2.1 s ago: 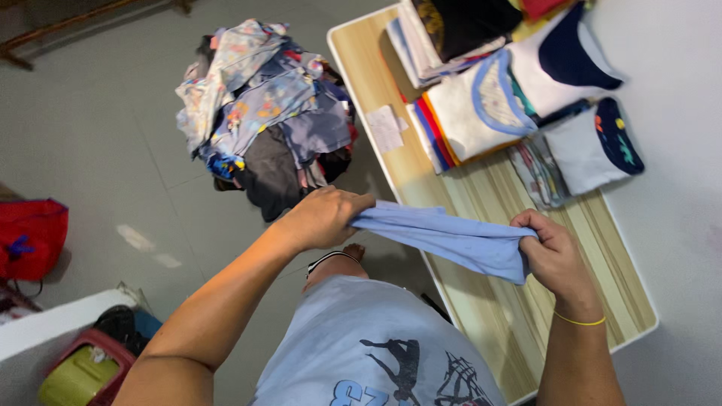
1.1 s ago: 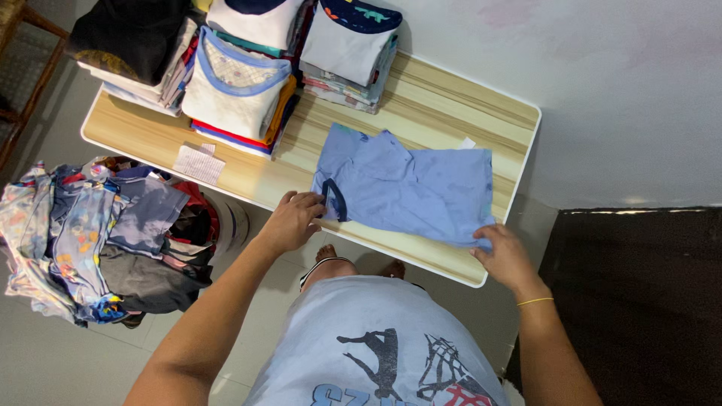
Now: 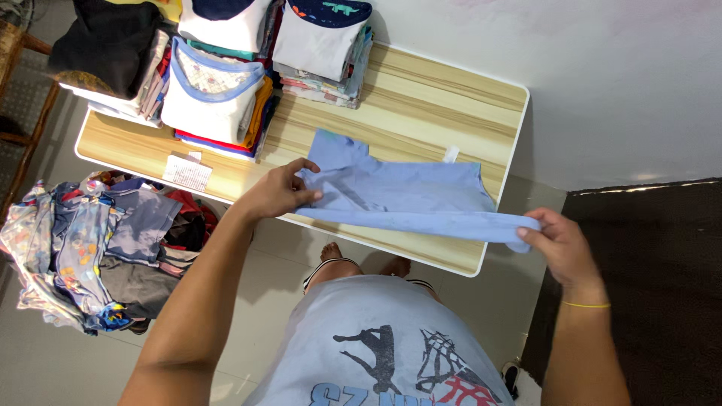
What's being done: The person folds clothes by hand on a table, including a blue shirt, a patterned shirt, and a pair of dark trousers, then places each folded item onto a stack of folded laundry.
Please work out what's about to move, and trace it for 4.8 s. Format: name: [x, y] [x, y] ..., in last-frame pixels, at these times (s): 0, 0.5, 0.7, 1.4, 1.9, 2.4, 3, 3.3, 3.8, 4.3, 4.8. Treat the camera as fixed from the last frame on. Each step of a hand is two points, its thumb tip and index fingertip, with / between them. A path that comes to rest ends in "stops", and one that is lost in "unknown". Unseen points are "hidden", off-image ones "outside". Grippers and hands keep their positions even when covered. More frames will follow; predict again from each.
light blue T-shirt with navy collar: [406, 197] [480, 119] [443, 127] [408, 181] [407, 201] [411, 187] [405, 188] [402, 188] [404, 191] [402, 191] [398, 190]
left hand: [316, 197]/[312, 176] [331, 54]/[316, 9] [306, 109]/[298, 68] [318, 224]/[311, 212] [309, 245]/[311, 241] [320, 183]/[315, 161] [307, 209]/[306, 187] [301, 213]/[305, 197] [320, 214]/[334, 197] [344, 221]/[355, 193] [361, 220]/[367, 191]
right hand: [519, 230]/[518, 228] [648, 155]/[661, 155] [604, 205]/[618, 208] [464, 276]/[464, 268] [481, 292]/[478, 286] [480, 232]/[489, 220] [472, 245]/[493, 216] [480, 250]/[501, 225] [479, 240]/[485, 238] [474, 244]/[477, 230] [428, 257]/[441, 229]

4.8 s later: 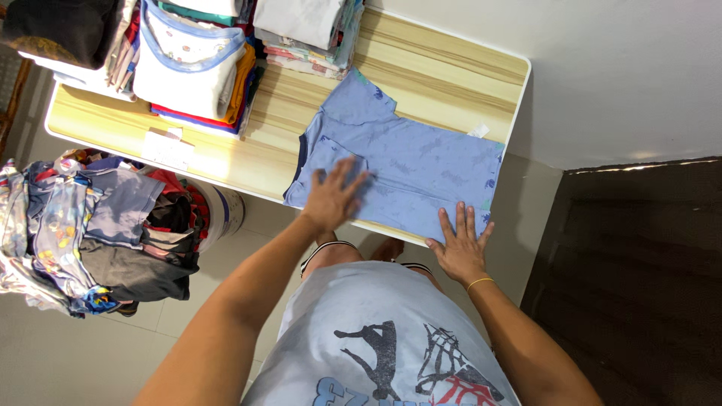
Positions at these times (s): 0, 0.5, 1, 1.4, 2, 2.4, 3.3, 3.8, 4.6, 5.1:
light blue T-shirt with navy collar: [398, 169] [408, 154] [412, 158] [402, 164] [403, 160] [398, 167] [390, 194] stops
left hand: [358, 200]/[365, 170] [324, 146]/[328, 139] [328, 152]/[334, 137] [311, 201]/[323, 191] [323, 204]/[328, 174] [337, 104]/[335, 91] [309, 168]/[304, 156] [308, 173]/[302, 169] [311, 170]/[305, 168] [308, 165]/[305, 162]
right hand: [428, 239]/[442, 210] [381, 174]/[383, 165] [371, 171]/[374, 162] [372, 203]/[362, 199] [390, 207]/[375, 188] [490, 160]/[490, 139] [478, 219]/[479, 213] [478, 226]/[476, 218] [366, 176]/[375, 168] [365, 181]/[372, 179]

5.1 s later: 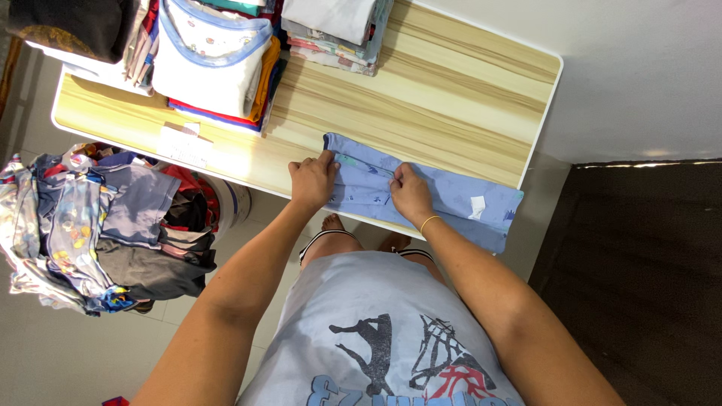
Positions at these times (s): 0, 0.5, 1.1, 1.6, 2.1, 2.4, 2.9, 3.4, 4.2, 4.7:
light blue T-shirt with navy collar: [420, 194] [420, 194] [419, 191] [422, 193] [429, 192] [423, 187] [424, 189] [423, 192] [420, 188] [404, 180]
left hand: [336, 164]/[331, 160] [362, 185]/[370, 156] [385, 193]/[389, 159] [414, 218]/[422, 186] [418, 215]/[428, 189] [393, 200]/[398, 189] [390, 208]/[395, 194] [391, 208]/[393, 193] [398, 215]/[413, 193] [387, 221]/[401, 197]
right hand: [392, 181]/[398, 178] [430, 204]/[438, 178] [449, 204]/[466, 177] [501, 213]/[508, 215] [511, 210]/[521, 208] [481, 196]/[492, 190] [476, 200]/[488, 188] [508, 209]/[521, 196] [485, 201]/[499, 194] [415, 190]/[431, 178]

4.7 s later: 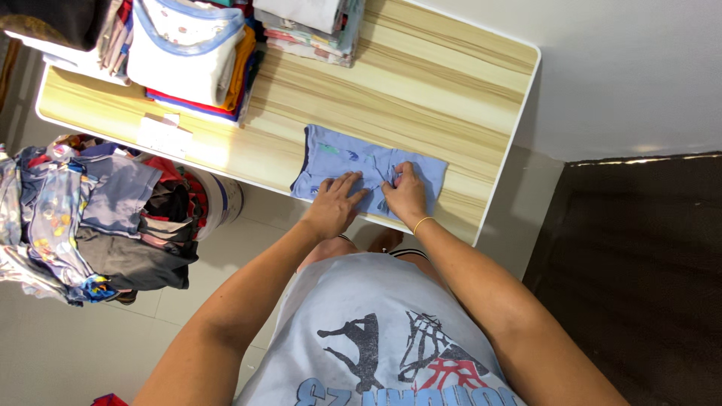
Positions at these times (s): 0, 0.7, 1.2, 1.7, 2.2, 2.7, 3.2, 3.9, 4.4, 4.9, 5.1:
light blue T-shirt with navy collar: [370, 173] [370, 174] [374, 178] [361, 174] [356, 173] [351, 170] [349, 171] [345, 167] [322, 163] [345, 72] outside
left hand: [352, 214]/[366, 190] [359, 231]/[380, 210] [321, 178]/[326, 162] [332, 163]/[339, 165] [327, 177]/[323, 157] [311, 173]/[309, 144] [337, 195]/[330, 144] [323, 159]/[327, 162] [295, 166]/[303, 136] [300, 75]/[299, 34] outside
right hand: [382, 183]/[398, 170] [392, 203]/[405, 169] [430, 194]/[447, 187] [380, 183]/[384, 174] [364, 196]/[364, 175] [349, 200]/[339, 164] [345, 201]/[346, 151] [352, 180]/[361, 163] [333, 189]/[345, 153] [352, 97]/[360, 53] [341, 4]/outside

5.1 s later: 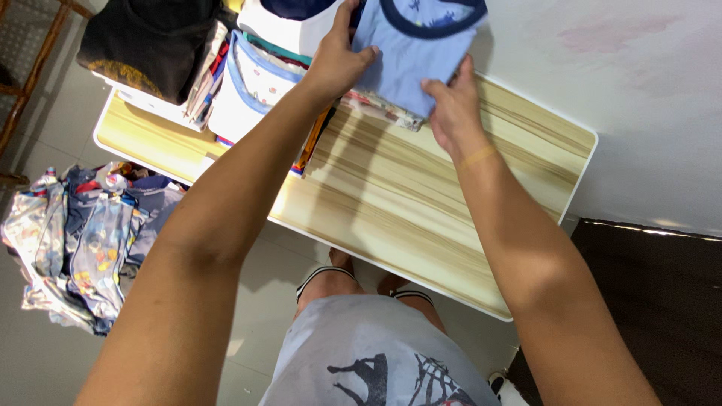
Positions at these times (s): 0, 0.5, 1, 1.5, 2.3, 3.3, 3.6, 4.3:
light blue T-shirt with navy collar: [415, 47] [399, 48] [367, 75] stops
Mickey Mouse patterned shirt: [34, 242] [34, 242] [34, 242] [34, 242] [10, 280] [297, 269] [372, 256] [417, 217]
left hand: [377, 54]/[360, 3] [394, 114]/[403, 66] [324, 241]/[323, 222] [101, 312]/[77, 313] [17, 331]/[5, 330] [223, 285]/[213, 266] [274, 266]/[259, 250] [342, 281]/[355, 260]
right hand: [423, 85]/[446, 43] [412, 98]/[436, 68] [375, 196]/[376, 187] [241, 280]/[236, 268] [237, 289]/[233, 274] [265, 279]/[256, 263] [394, 271]/[396, 249] [471, 282]/[480, 268]

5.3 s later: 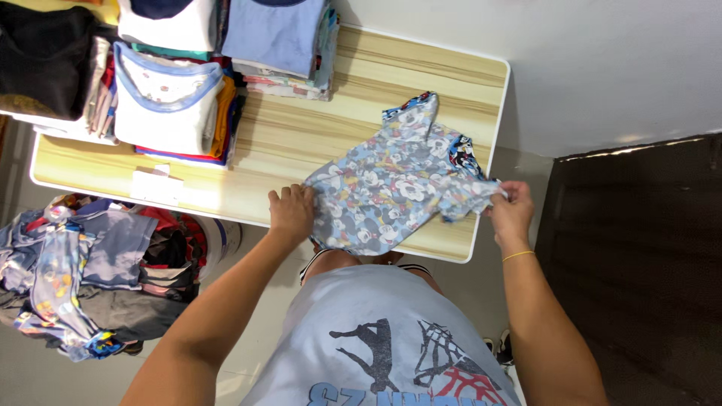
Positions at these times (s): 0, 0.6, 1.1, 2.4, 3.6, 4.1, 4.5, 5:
Mickey Mouse patterned shirt: [389, 189] [365, 187] [365, 142] [386, 140] [456, 117] [413, 150] [399, 163] [396, 162]
left hand: [308, 206]/[309, 192] [380, 172]/[386, 168] [297, 74]/[320, 83] [300, 199]/[274, 182] [311, 39]/[294, 3] [294, 166]/[283, 135] [303, 224]/[301, 206] [298, 145]/[293, 141]
right hand: [491, 196]/[500, 183] [401, 213]/[428, 176] [468, 173]/[473, 160] [446, 182]/[446, 160] [653, 123]/[657, 116] [575, 235]/[568, 232] [467, 263]/[462, 257] [494, 185]/[499, 182]

